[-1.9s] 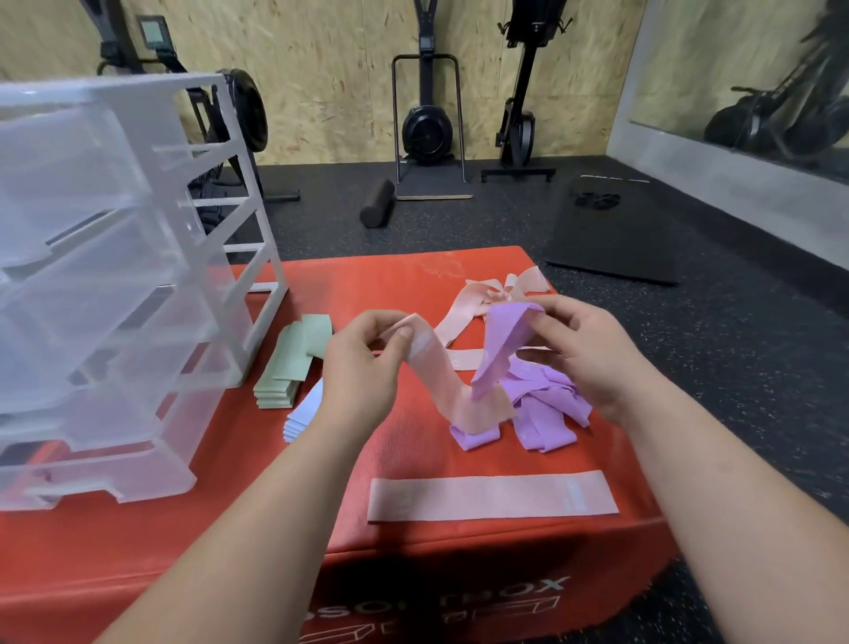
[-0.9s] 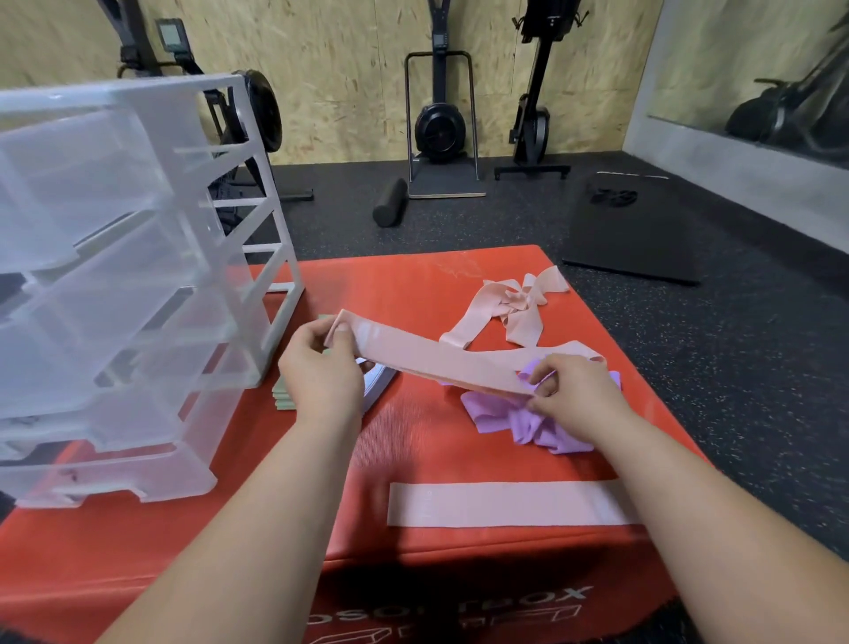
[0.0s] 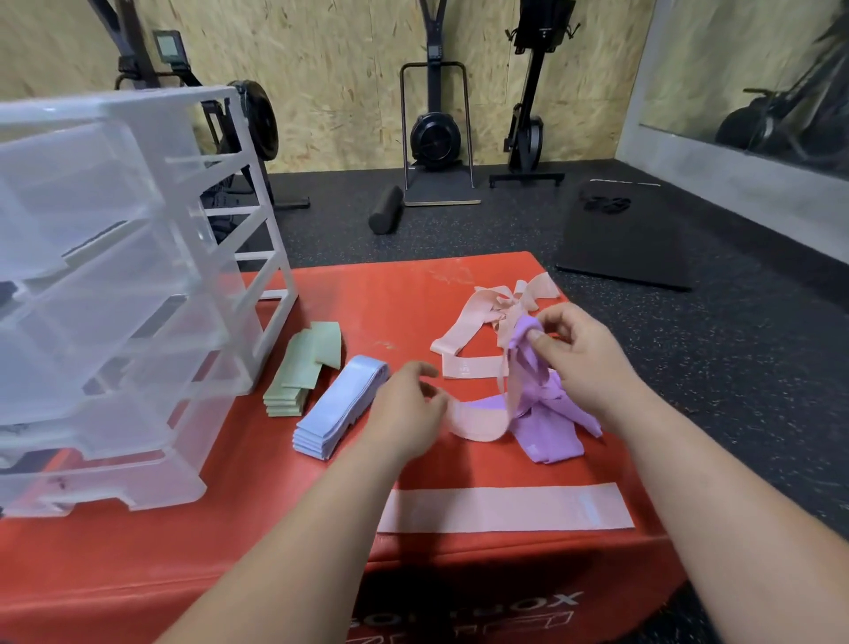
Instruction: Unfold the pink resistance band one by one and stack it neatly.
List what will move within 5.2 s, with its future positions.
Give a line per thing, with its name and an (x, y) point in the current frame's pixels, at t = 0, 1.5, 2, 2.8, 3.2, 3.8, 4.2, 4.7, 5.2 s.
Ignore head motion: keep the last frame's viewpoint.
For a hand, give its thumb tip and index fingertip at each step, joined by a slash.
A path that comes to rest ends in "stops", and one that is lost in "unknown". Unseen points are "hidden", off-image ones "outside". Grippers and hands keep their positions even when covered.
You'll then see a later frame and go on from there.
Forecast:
pink resistance band: (488, 420) (470, 378) (465, 391) (472, 414) (498, 450) (485, 504) (486, 501) (501, 506) (500, 506)
left hand: (438, 393)/(439, 370) (460, 337)/(452, 316) (438, 330)/(439, 315) (363, 372)/(376, 341) (371, 419)/(381, 413) (382, 513)/(389, 478) (374, 478)/(371, 493) (387, 488)/(381, 483) (403, 535)/(405, 489)
right hand: (534, 334)/(531, 334) (468, 380)/(470, 357) (470, 368)/(465, 368) (519, 456)/(512, 424) (571, 459)/(564, 444) (586, 515)/(577, 475) (585, 483)/(595, 474) (609, 494)/(618, 485) (615, 537)/(600, 490)

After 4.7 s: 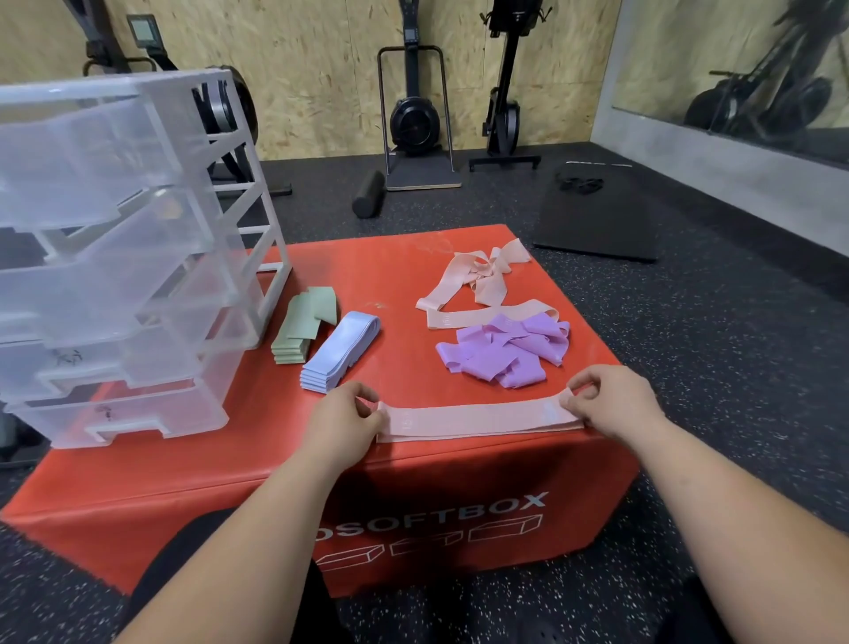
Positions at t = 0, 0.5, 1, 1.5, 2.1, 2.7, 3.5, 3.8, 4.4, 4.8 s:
pink resistance band: (488, 315) (488, 315) (488, 315) (488, 315) (492, 295) (430, 307) (462, 323) (471, 377) (477, 410) (477, 417)
left hand: (384, 407)/(379, 403) (398, 441)/(398, 407) (411, 401)/(403, 366) (419, 369)/(415, 344) (404, 320)/(403, 314) (414, 306)/(420, 303) (356, 314)/(362, 319) (381, 375)/(381, 377) (385, 397)/(386, 394) (393, 409)/(393, 394)
right hand: (564, 403)/(571, 396) (568, 434)/(557, 401) (539, 402)/(537, 376) (431, 339)/(434, 315) (425, 305)/(422, 295) (419, 321)/(407, 298) (549, 325)/(546, 317) (547, 365)/(546, 349) (557, 396)/(552, 380) (558, 412)/(552, 385)

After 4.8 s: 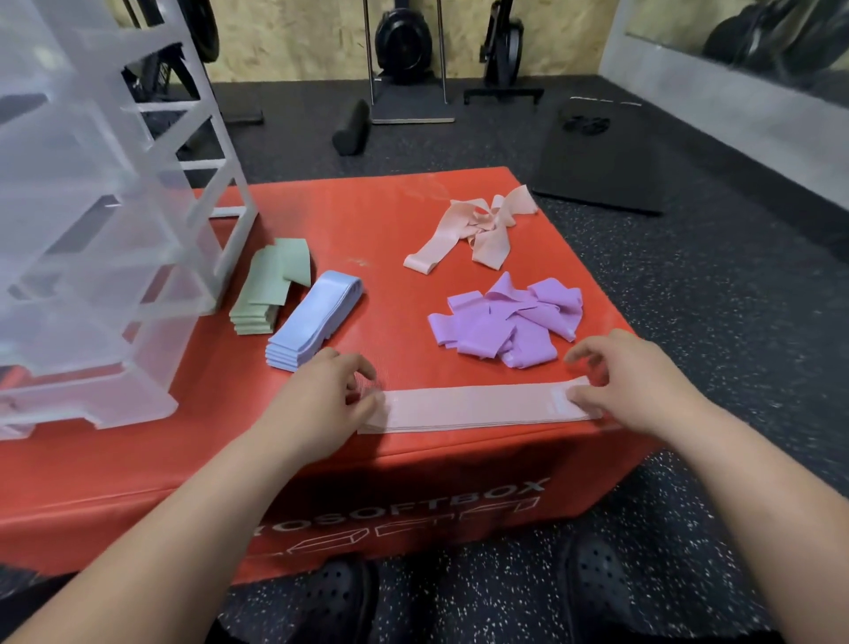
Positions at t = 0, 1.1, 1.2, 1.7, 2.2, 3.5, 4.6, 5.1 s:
pink resistance band: (491, 244) (491, 244) (491, 244) (491, 244) (489, 241) (429, 290) (427, 252) (453, 278)
left hand: (378, 396)/(378, 378) (423, 338)/(416, 305) (426, 337)/(421, 305) (431, 321)/(428, 293) (421, 330)/(419, 304) (401, 301)/(404, 294) (335, 217)/(325, 199) (348, 240)/(343, 227)
right hand: (572, 400)/(566, 368) (463, 324)/(460, 296) (452, 318)/(452, 289) (465, 272)/(481, 262) (459, 277)/(473, 258) (458, 325)/(415, 315) (501, 284)/(495, 261) (528, 299)/(544, 300)

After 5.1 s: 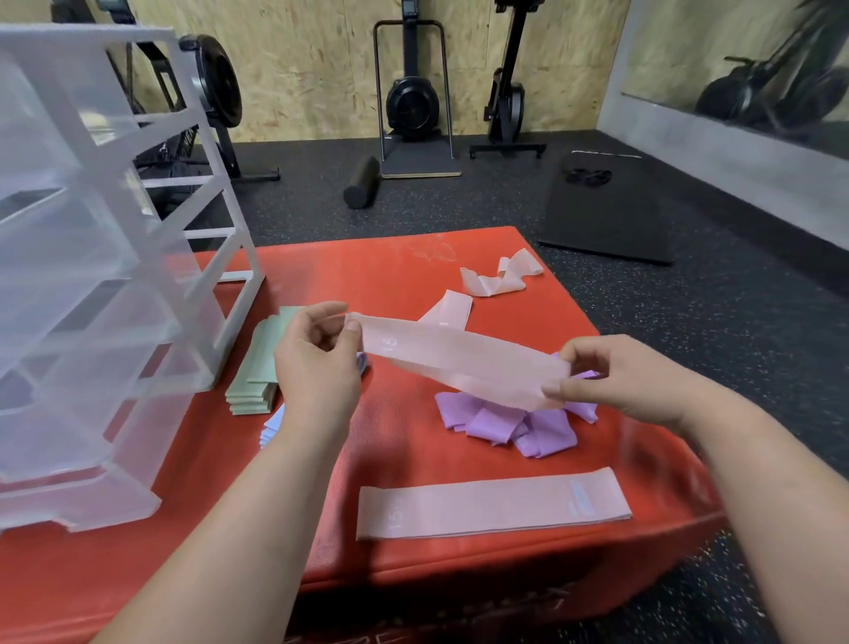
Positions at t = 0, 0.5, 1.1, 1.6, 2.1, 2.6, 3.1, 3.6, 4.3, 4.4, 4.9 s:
pink resistance band: (462, 360) (492, 361) (506, 391) (496, 473) (490, 497) (491, 498) (493, 499) (490, 505) stops
pink resistance band: (448, 311) (448, 311) (448, 311) (448, 311) (448, 311) (448, 311) (448, 311) (448, 311) (448, 311) (448, 311) (439, 331)
left hand: (350, 323)/(346, 309) (381, 338)/(376, 327) (380, 379)/(379, 364) (359, 474)/(371, 450) (356, 486)/(367, 464) (378, 511)/(387, 452) (384, 539)/(398, 467) (419, 459)/(413, 409) (424, 404)/(419, 375) (422, 403)/(419, 374) (418, 396)/(416, 373)
right hand: (544, 391)/(562, 388) (592, 376)/(582, 356) (618, 397)/(608, 367) (621, 473)/(616, 445) (606, 499)/(603, 470) (611, 526)/(593, 465) (620, 535)/(592, 485) (528, 427)/(524, 392) (432, 359)/(441, 337) (434, 358)/(441, 335) (472, 346)/(459, 330)

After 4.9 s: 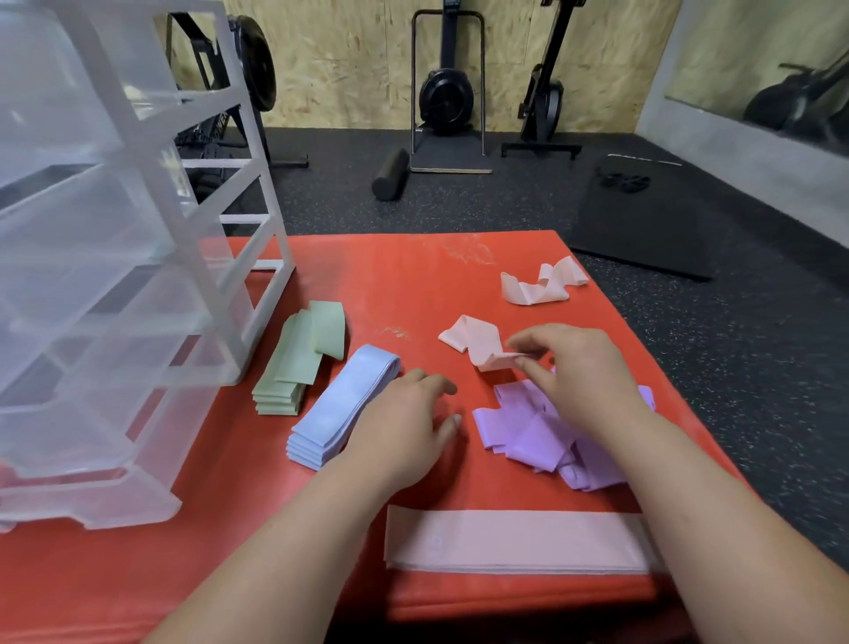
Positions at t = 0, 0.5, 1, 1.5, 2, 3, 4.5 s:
pink resistance band: (480, 341) (517, 382) (539, 406) (565, 397) (547, 445) (558, 514) (531, 519)
left hand: (458, 412)/(455, 386) (502, 412)/(508, 384) (545, 417)/(549, 408) (471, 412)/(468, 413) (444, 465)/(441, 448) (452, 510)/(462, 487) (426, 569)/(439, 498)
right hand: (520, 362)/(507, 344) (589, 422)/(587, 418) (594, 418)/(591, 372) (681, 405)/(696, 365) (708, 461)/(718, 432) (709, 511)/(709, 480) (683, 586)/(656, 522)

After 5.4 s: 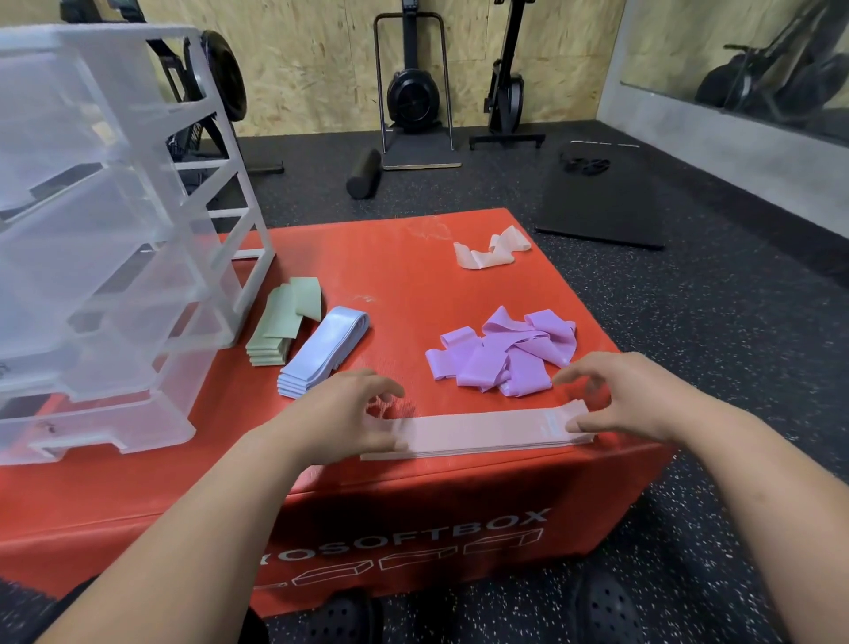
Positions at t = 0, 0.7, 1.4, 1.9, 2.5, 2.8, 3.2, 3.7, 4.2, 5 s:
pink resistance band: (492, 251) (492, 251) (484, 249) (457, 303) (453, 304) (454, 301) (463, 288) (464, 311) (445, 311) (437, 292)
left hand: (407, 443)/(406, 393) (445, 353)/(431, 317) (438, 332)/(427, 310) (440, 292)/(431, 277) (417, 304)/(417, 284) (408, 292)/(410, 274) (414, 282)/(419, 270) (448, 297)/(450, 271) (437, 291)/(437, 266) (428, 267)/(428, 266)
right hand: (570, 432)/(555, 387) (476, 313)/(484, 284) (471, 274)/(475, 267) (470, 287)/(469, 263) (478, 287)/(480, 270) (485, 282)/(477, 263) (498, 262)/(494, 250) (467, 286)/(464, 277) (450, 292)/(457, 277) (442, 303)/(440, 280)

